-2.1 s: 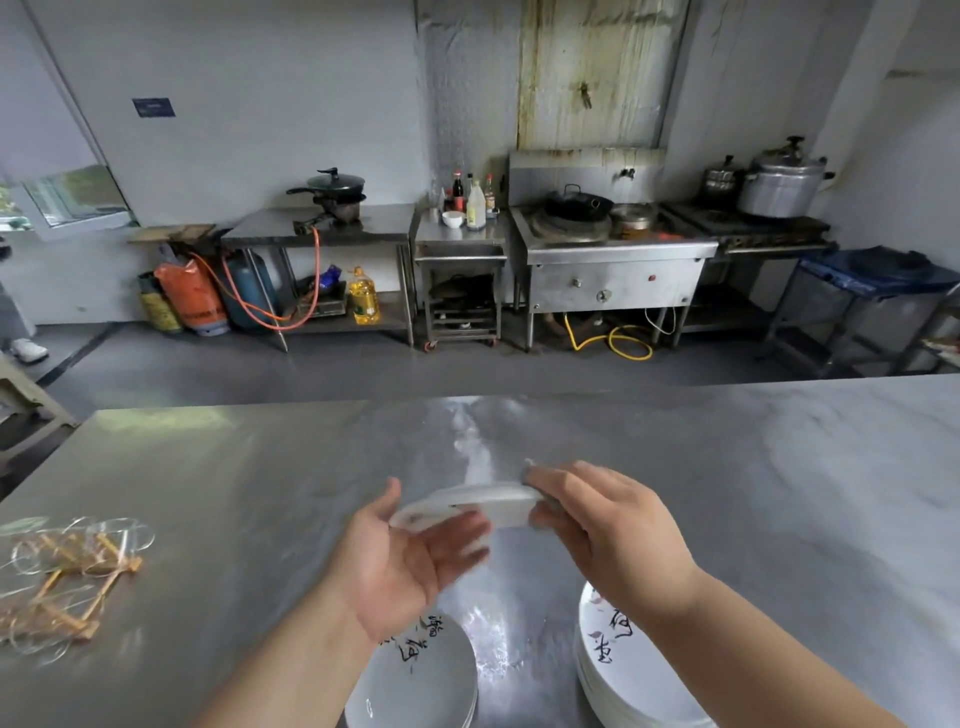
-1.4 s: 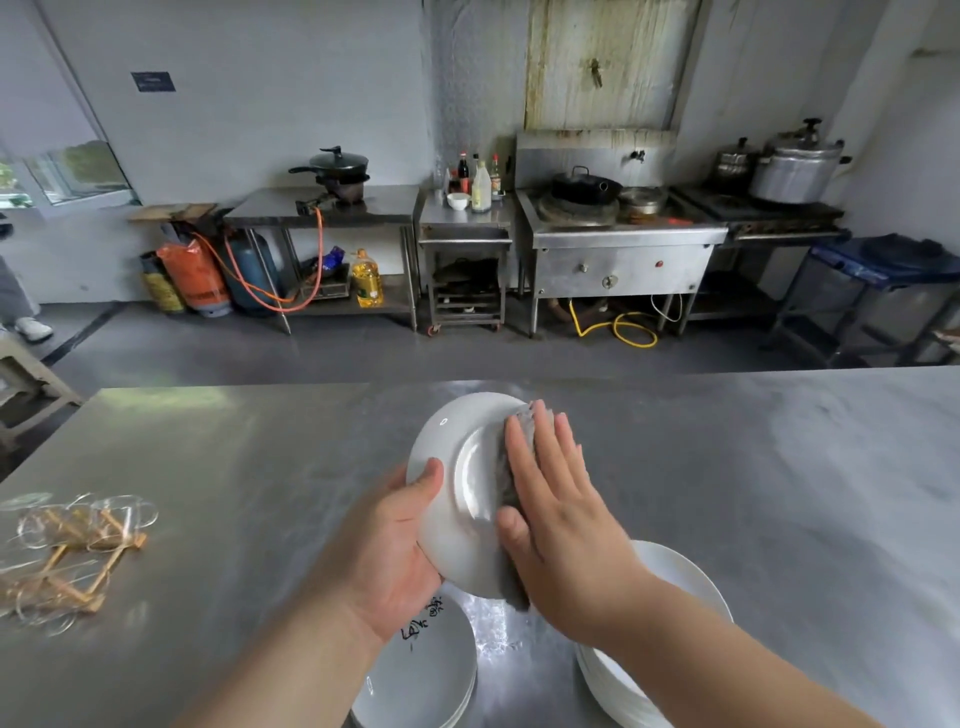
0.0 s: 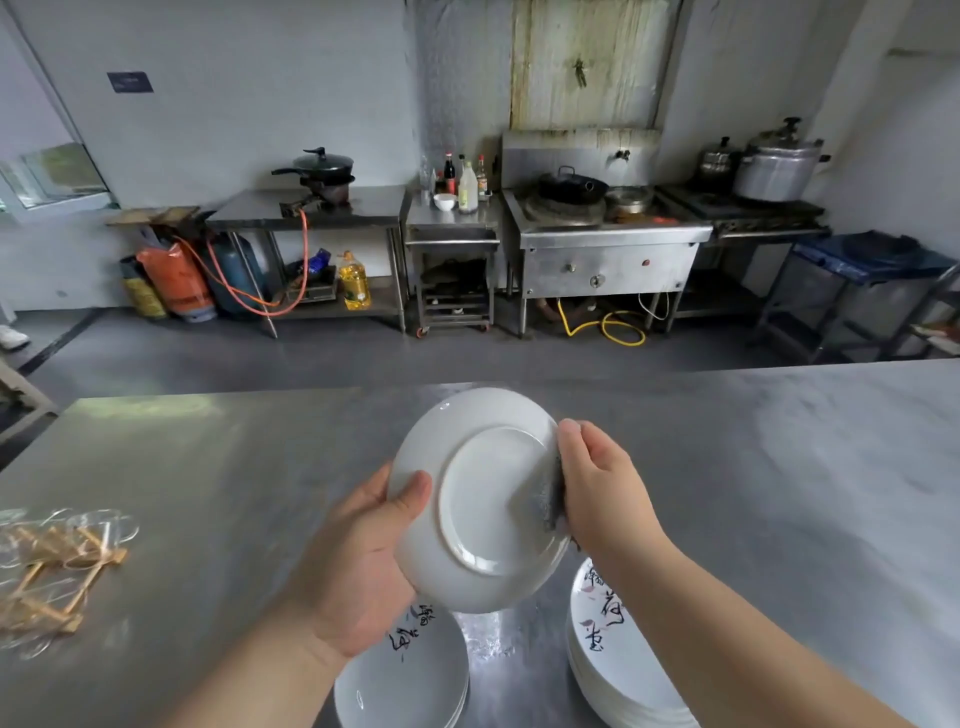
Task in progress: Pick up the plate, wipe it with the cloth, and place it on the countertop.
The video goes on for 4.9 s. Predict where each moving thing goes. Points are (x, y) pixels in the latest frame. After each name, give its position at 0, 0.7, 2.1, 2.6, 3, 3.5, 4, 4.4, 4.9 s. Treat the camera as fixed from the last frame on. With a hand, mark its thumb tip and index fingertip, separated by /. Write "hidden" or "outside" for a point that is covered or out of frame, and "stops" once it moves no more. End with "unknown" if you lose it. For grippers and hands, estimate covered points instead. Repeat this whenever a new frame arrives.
white plate with calligraphy: (483, 500) (511, 537) (543, 525) (529, 539) (521, 515) (486, 517) (501, 446) (602, 527) (667, 542)
gray cloth: (552, 492) (547, 496) (572, 458) (561, 487) (578, 467) (551, 501) (517, 564) (722, 601) (774, 599)
left hand: (437, 480)/(467, 456) (482, 516)/(504, 496) (498, 480)/(525, 477) (484, 510)/(511, 489) (466, 495)/(495, 476) (452, 488)/(476, 475) (471, 435)/(492, 439) (565, 487)/(579, 496) (599, 504)/(620, 519)
right hand: (564, 425)/(560, 467) (537, 417)/(563, 456) (536, 394)/(537, 417) (554, 411)/(544, 425) (572, 413)/(562, 420) (558, 443)/(553, 467) (549, 485)/(544, 510) (692, 530)/(691, 577) (745, 530)/(734, 558)

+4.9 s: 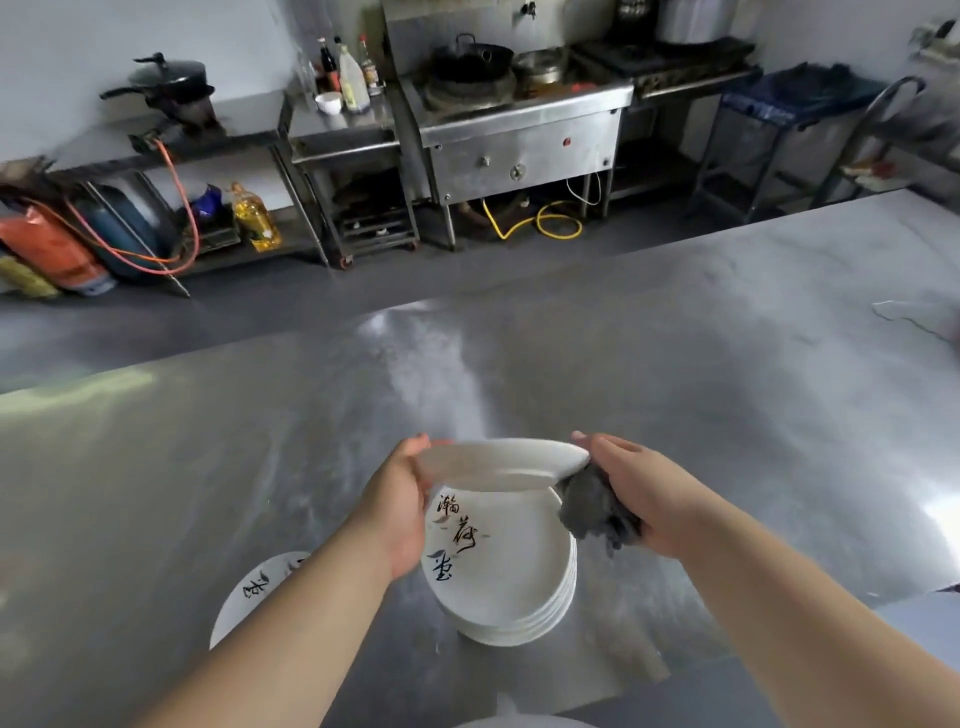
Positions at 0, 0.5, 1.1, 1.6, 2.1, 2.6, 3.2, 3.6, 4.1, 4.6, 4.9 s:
white plate with calligraphy: (502, 464) (498, 531) (494, 541) (507, 538) stops
white plate with calligraphy: (270, 612) (270, 612) (270, 612) (262, 630) (281, 633) (253, 600) (78, 542) (121, 572) (277, 553) (313, 553) (320, 555)
gray cloth: (595, 506) (573, 511) (520, 477) (327, 597) (346, 606) (332, 582) (91, 521) (121, 516) (232, 527) (347, 554) (382, 547)
left hand: (428, 438)/(456, 448) (442, 528)/(450, 501) (415, 541)/(432, 514) (223, 641)/(214, 634) (223, 641)/(205, 657) (196, 618)/(196, 603) (31, 596)/(62, 512) (60, 626)/(108, 527) (203, 614)/(235, 517) (258, 626)/(283, 533) (265, 634)/(284, 533)
right hand: (566, 441)/(564, 469) (568, 506)/(563, 496) (507, 480)/(525, 476) (311, 599)/(319, 591) (339, 610)/(345, 592) (323, 586)/(316, 564) (69, 545)/(104, 472) (32, 625)/(127, 470) (136, 668)/(220, 486) (262, 678)/(315, 510) (315, 653)/(359, 492)

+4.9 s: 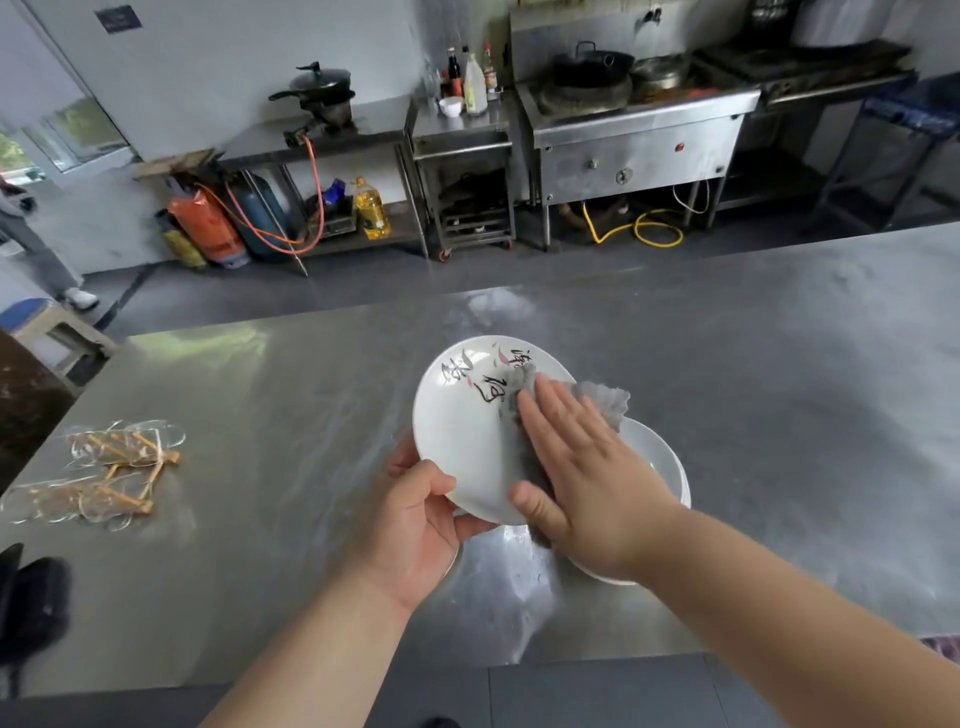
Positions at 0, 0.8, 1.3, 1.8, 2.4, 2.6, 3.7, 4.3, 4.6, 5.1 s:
white plate with calligraphy: (499, 431) (515, 416) (577, 477) (557, 489) (551, 464) (518, 426) (538, 479) (531, 458) (558, 503) (555, 514)
gray cloth: (555, 428) (559, 434) (557, 404) (551, 422) (528, 390) (579, 401) (582, 426) (592, 420) (540, 414) (539, 424)
left hand: (455, 481)/(469, 412) (481, 467)/(482, 404) (503, 486)/(533, 430) (481, 425)/(507, 397) (464, 407)/(503, 384) (422, 404)/(424, 366) (456, 405)/(458, 437) (459, 413)/(462, 425) (507, 409)/(516, 434) (508, 421)/(504, 450)
right hand: (510, 486)/(528, 391) (526, 485)/(555, 408) (550, 426)/(545, 351) (530, 387)/(541, 380) (534, 381)/(538, 354) (575, 388)/(615, 408) (581, 411)/(600, 424) (587, 405)/(607, 423) (537, 404)/(549, 402) (537, 416)/(549, 411)

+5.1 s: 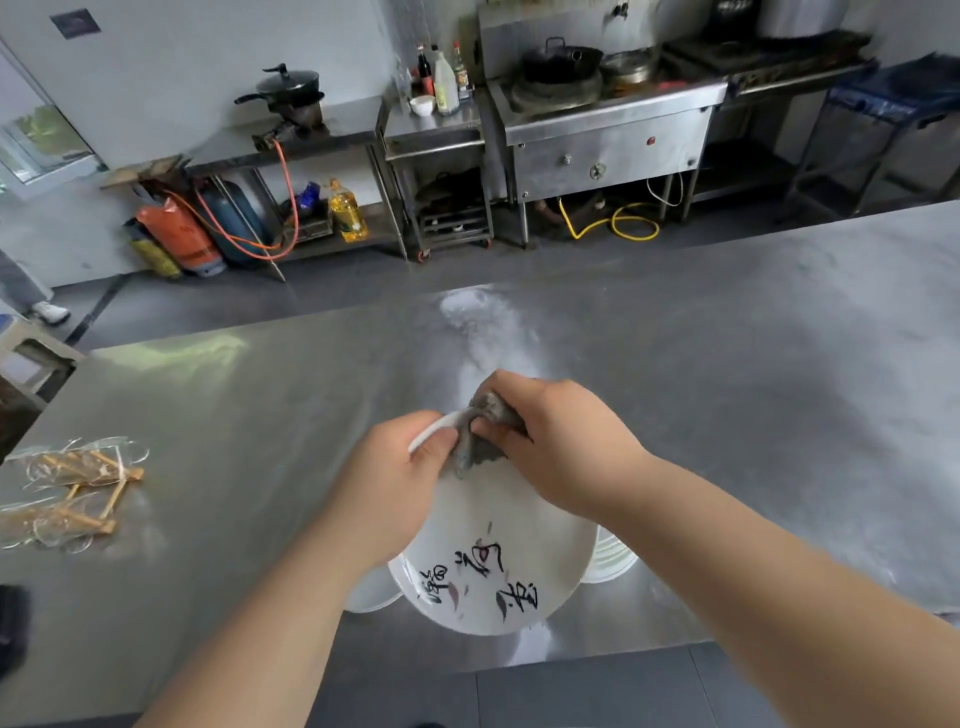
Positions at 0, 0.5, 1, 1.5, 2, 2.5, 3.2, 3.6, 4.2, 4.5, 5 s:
white plate with calligraphy: (492, 522) (505, 521) (508, 557) (513, 502) (512, 456) (515, 447) (538, 488) (515, 473) (511, 450) (497, 436) (522, 436)
gray cloth: (483, 429) (494, 433) (505, 459) (591, 488) (583, 446) (547, 429) (503, 451) (535, 454) (551, 411) (551, 455) (577, 405)
left hand: (450, 427)/(449, 457) (461, 428)/(482, 433) (473, 450)/(484, 478) (437, 456)/(459, 475) (459, 435)/(489, 434) (462, 419)/(497, 405) (490, 437)/(521, 415) (461, 427)/(498, 413) (462, 408)/(508, 398) (454, 414)/(501, 407) (452, 422)/(508, 412)
right hand: (480, 421)/(493, 416) (489, 423)/(498, 417) (498, 447)/(514, 450) (578, 462)/(595, 483) (578, 433)/(555, 418) (535, 427)/(553, 360) (487, 422)/(482, 370) (516, 401)/(512, 343) (532, 366)/(515, 325) (555, 409)/(558, 351) (562, 368)/(554, 334)

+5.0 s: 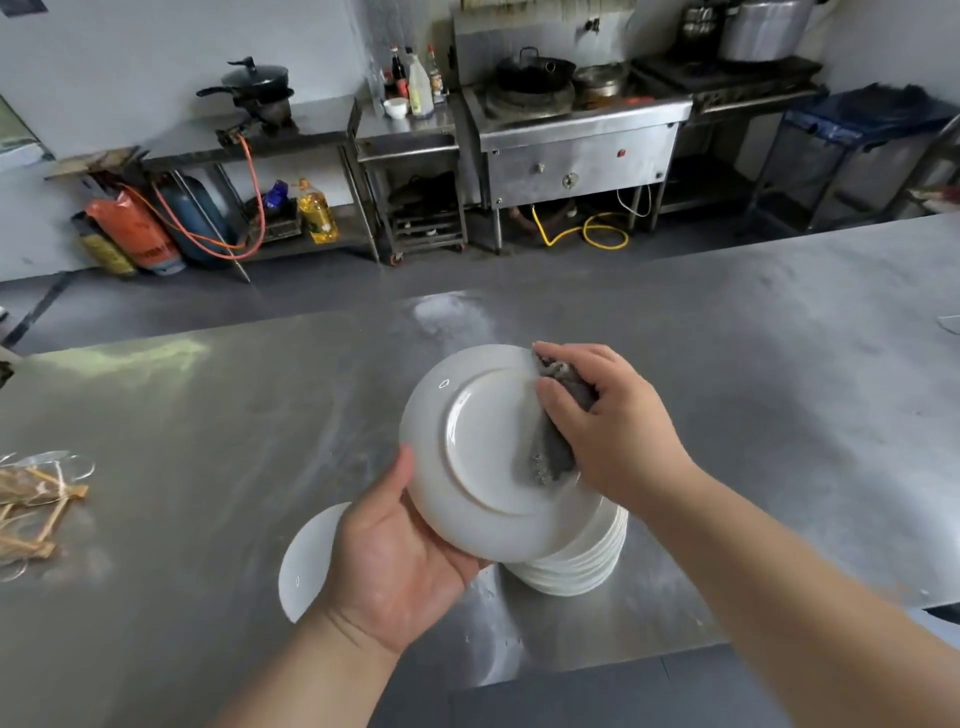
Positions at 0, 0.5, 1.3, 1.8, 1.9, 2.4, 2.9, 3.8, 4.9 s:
white plate with calligraphy: (502, 453) (471, 445) (495, 455) (500, 418) (493, 428) (513, 438) (553, 403) (554, 454) (551, 491)
gray cloth: (558, 420) (525, 446) (528, 413) (554, 424) (542, 471) (566, 450) (600, 425) (644, 463) (424, 483)
left hand: (430, 439)/(488, 428) (421, 432)/(470, 418) (430, 409)/(479, 397) (445, 410)/(487, 398) (447, 418)/(498, 409) (466, 414)/(497, 408) (517, 401)/(543, 396) (476, 385)/(491, 401) (337, 535)/(345, 525)
right hand: (543, 382)/(535, 347) (519, 419)/(526, 359) (534, 376)/(518, 339) (557, 395)/(568, 345) (546, 442)/(574, 384) (568, 427)/(583, 378) (564, 436)/(605, 392) (608, 437)/(615, 426) (407, 482)/(416, 464)

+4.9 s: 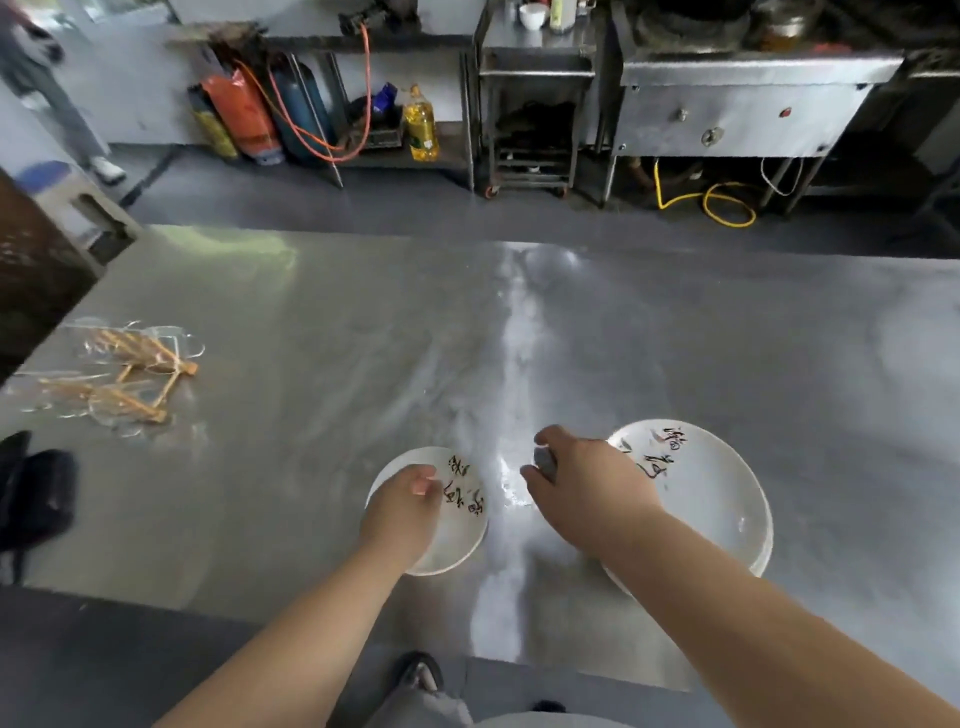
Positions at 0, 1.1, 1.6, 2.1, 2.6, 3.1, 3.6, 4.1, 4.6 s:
white plate with calligraphy: (427, 510) (419, 482) (353, 343) (291, 345) (268, 352) (260, 335) (253, 308) (267, 318) (265, 393)
gray cloth: (546, 462) (488, 498) (463, 364) (318, 328) (250, 327) (295, 314) (279, 336) (282, 362) (311, 313)
left hand: (433, 484)/(440, 474) (376, 468)/(366, 472) (320, 369)/(330, 329) (267, 379)/(309, 335) (244, 378)/(289, 340) (242, 366)/(285, 323) (238, 350)/(273, 305) (258, 362)/(283, 312) (237, 375)/(291, 337)
right hand: (530, 457)/(538, 438) (479, 499)/(481, 510) (457, 334)/(484, 322) (248, 391)/(312, 311) (196, 372)/(275, 293) (225, 366)/(309, 288) (211, 398)/(290, 314) (217, 409)/(314, 349) (298, 319)/(308, 267)

